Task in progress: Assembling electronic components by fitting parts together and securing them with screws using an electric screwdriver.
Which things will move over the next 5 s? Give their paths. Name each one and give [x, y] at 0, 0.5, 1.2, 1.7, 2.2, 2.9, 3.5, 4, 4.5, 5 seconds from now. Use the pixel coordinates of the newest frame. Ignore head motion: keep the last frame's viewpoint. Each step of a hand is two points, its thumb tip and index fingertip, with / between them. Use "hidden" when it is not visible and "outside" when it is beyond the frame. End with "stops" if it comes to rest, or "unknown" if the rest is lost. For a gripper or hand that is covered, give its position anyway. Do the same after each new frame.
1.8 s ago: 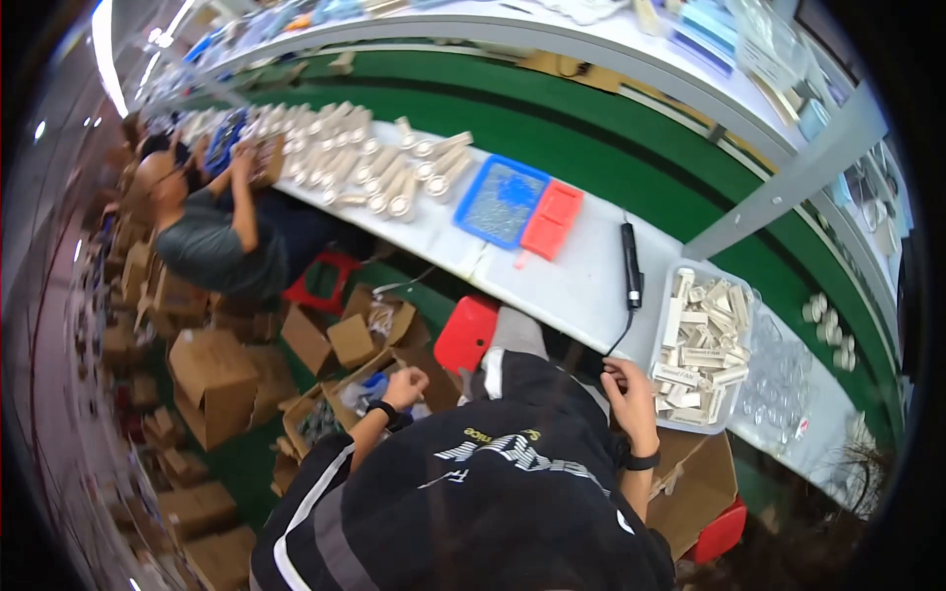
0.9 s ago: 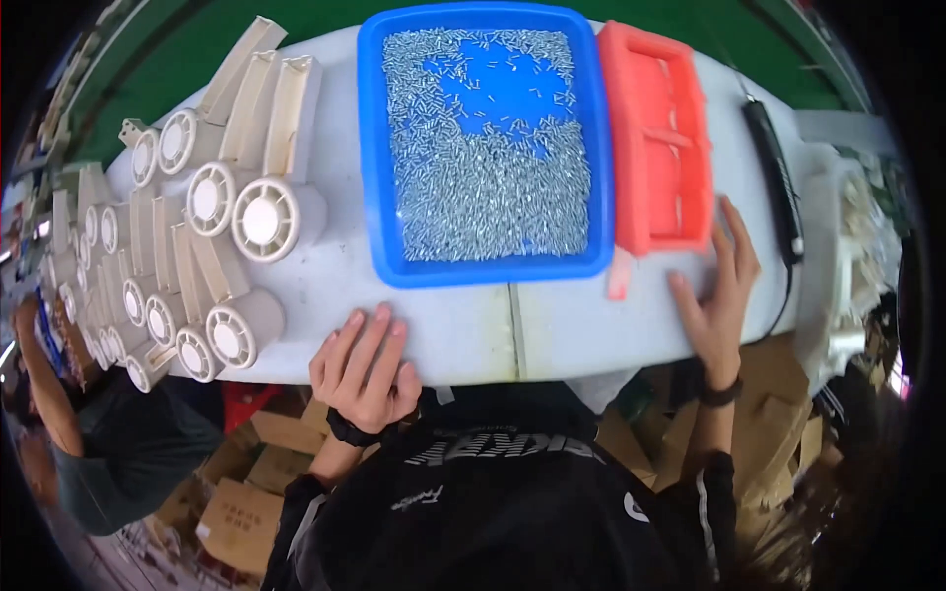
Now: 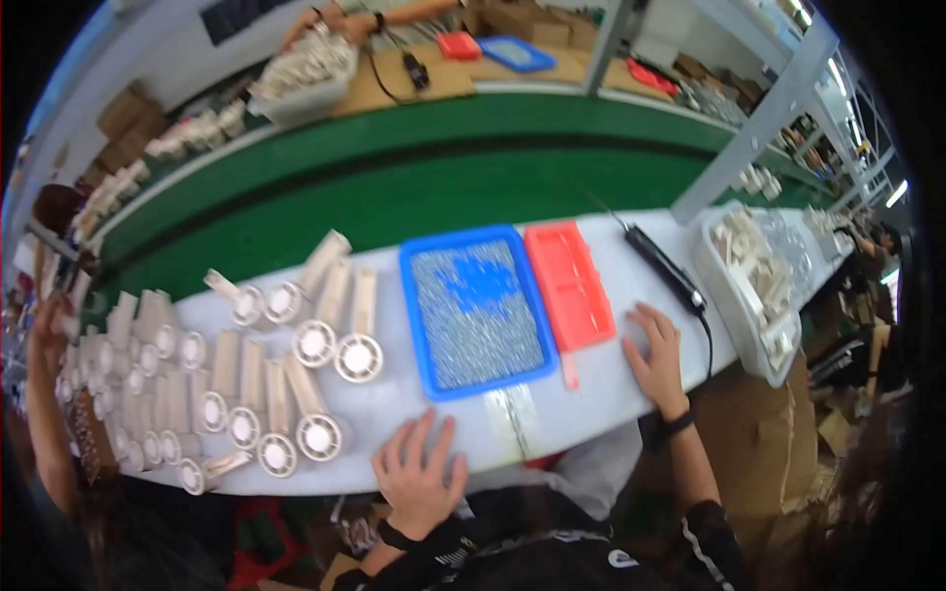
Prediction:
left hand: [453, 457]/[444, 422] [453, 457]/[447, 425] [472, 308]/[470, 280] [477, 349]/[471, 323] [484, 304]/[482, 300] [488, 305]/[492, 299] [493, 298]/[489, 294] [493, 306]/[489, 298] [487, 311]/[479, 302] [485, 303]/[474, 296]
right hand: [627, 345]/[630, 318] [622, 348]/[627, 320] [553, 237]/[552, 233] [555, 236]/[557, 239] [610, 266]/[602, 249] [604, 262]/[597, 256] [596, 274]/[597, 224] [585, 275]/[583, 229] [626, 229]/[622, 204] [665, 206]/[661, 193]

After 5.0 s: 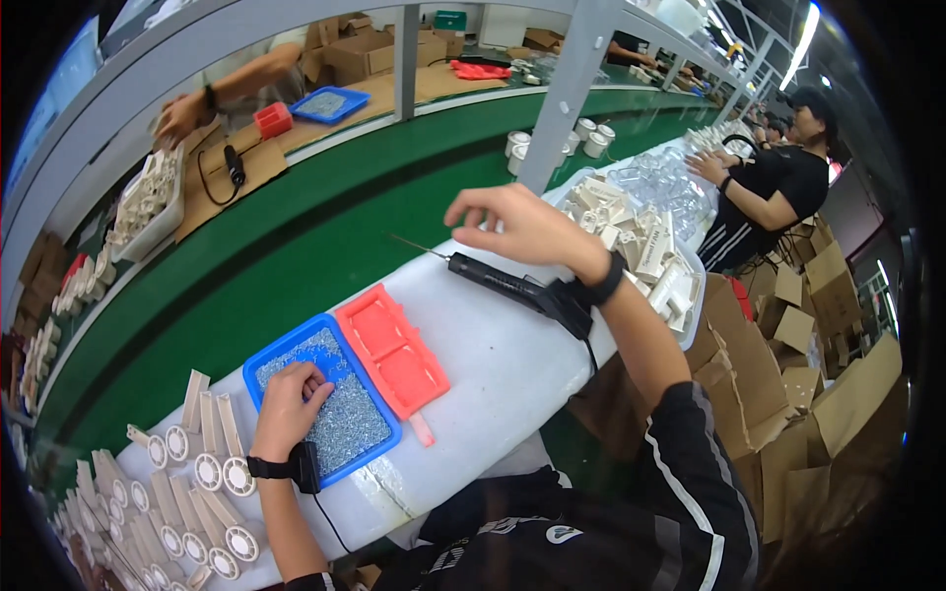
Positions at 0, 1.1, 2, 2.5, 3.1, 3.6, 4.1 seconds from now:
left hand: [330, 387]/[318, 385] [321, 383]/[310, 383] [370, 327]/[344, 278] [383, 337]/[359, 310] [399, 393]/[379, 351] [414, 410]/[400, 363] [409, 420]/[393, 374]
right hand: [460, 236]/[456, 222] [488, 155]/[501, 131] [448, 383]/[430, 323] [439, 398]/[386, 353] [434, 388]/[409, 354] [648, 127]/[652, 142] [546, 145]/[542, 136]

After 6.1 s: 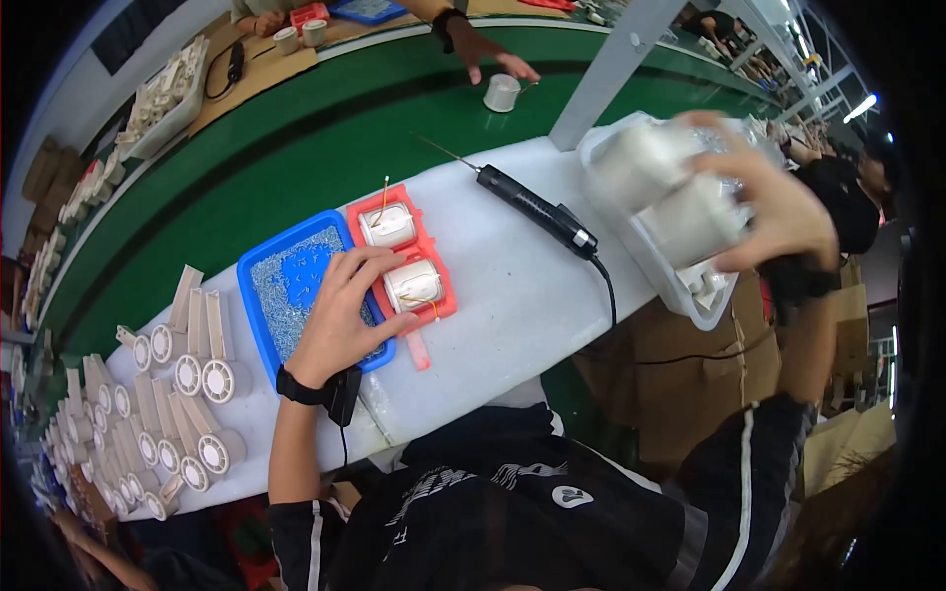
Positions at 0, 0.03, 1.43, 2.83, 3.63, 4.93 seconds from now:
white round fan head: [639, 165] [580, 193] [513, 229] stops
white round fan head: [695, 220] [640, 237] [517, 301] stops
white plastic handle shell: hidden hidden hidden [577, 262] [605, 275] [617, 306]
tiny white plastic piece: hidden hidden hidden [512, 298] outside hidden
left hand: [410, 317]/[399, 262] [406, 319]/[395, 265] [289, 132]/[273, 112] [512, 308]/[503, 256] outside [518, 75]/[511, 64]
right hand: [715, 271]/[684, 184] [675, 284]/[642, 201] [661, 211]/[670, 179] [598, 245]/[616, 238] [619, 265]/[632, 259] [636, 294]/[637, 284]

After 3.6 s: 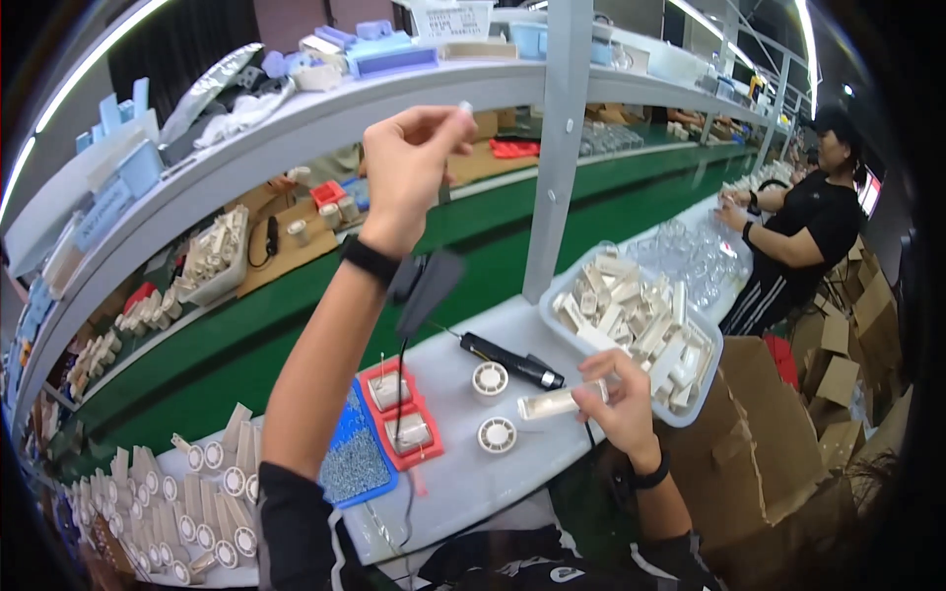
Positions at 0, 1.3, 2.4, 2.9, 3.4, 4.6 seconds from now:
white plastic handle shell: [565, 400] [573, 424] [455, 481] [443, 487] stops
white plastic handle shell: hidden hidden [660, 317] [511, 387] [443, 439] [423, 424]
left hand: [470, 124]/[473, 131] [467, 255]/[466, 245] [439, 506]/[442, 479] [408, 447]/[406, 423] [429, 439]/[427, 431] [426, 442]/[404, 436]
right hand: [573, 390]/[587, 382] [585, 411]/[591, 402] [675, 330]/[665, 306] [546, 401]/[525, 363] [477, 454]/[462, 420] [453, 428]/[397, 402]

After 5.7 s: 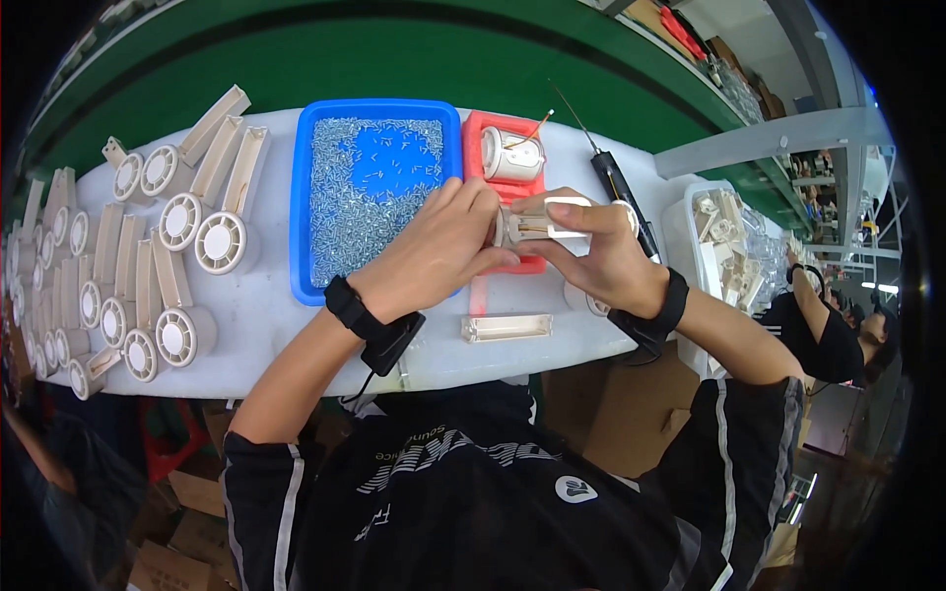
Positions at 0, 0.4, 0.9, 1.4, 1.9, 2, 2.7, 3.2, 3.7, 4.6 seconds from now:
white round fan head: [591, 300] [591, 300] [591, 300] [592, 223] [605, 212] stops
white plastic handle shell: [506, 327] [506, 327] [506, 327] [517, 322] [687, 325] [739, 253] [590, 100] [556, 134] [546, 141] [550, 143]
white plastic handle shell: [550, 223] [544, 215] [574, 232] stops
left hand: [511, 264]/[486, 226] [511, 261]/[482, 224] [493, 270]/[483, 235] [483, 343]/[499, 311] [619, 324]/[654, 268] [619, 247]/[645, 172] [520, 153]/[519, 143] [517, 177]/[490, 161] [512, 194]/[487, 171] [505, 183]/[488, 158]
right hand: [536, 252]/[527, 197] [534, 249]/[517, 189] [589, 317]/[611, 251] [573, 249]/[600, 198] [628, 334]/[663, 260] [682, 261]/[707, 199] [570, 121]/[627, 69] [536, 167]/[587, 88] [533, 176]/[563, 96] [528, 178]/[575, 104]

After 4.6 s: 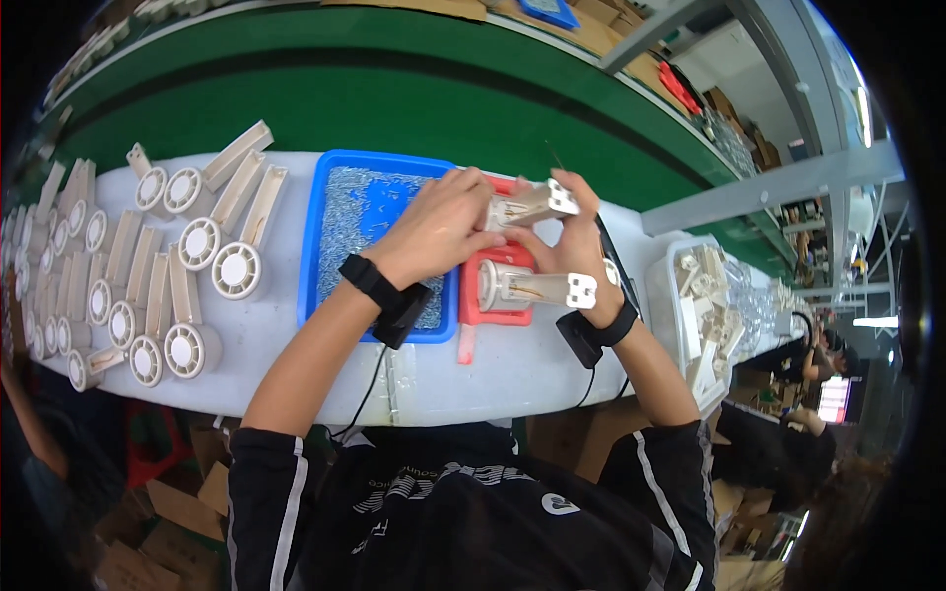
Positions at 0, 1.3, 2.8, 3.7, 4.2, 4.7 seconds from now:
black electric screwdriver: [612, 254] [713, 357] [750, 387] [719, 354] [701, 343] [698, 337]
white plastic handle shell: [551, 290] [551, 290] [554, 309] [555, 312] [562, 315] [564, 318]
left hand: [494, 238]/[479, 214] [481, 275]/[482, 271] [497, 317]/[503, 309] [505, 319]/[507, 305] [498, 333]/[508, 309] [499, 335]/[513, 310]
right hand: [515, 234]/[561, 167] [747, 401]/[765, 372] [830, 459]/[843, 418] [839, 396]/[837, 365] [825, 385]/[825, 368] [826, 366]/[827, 354]

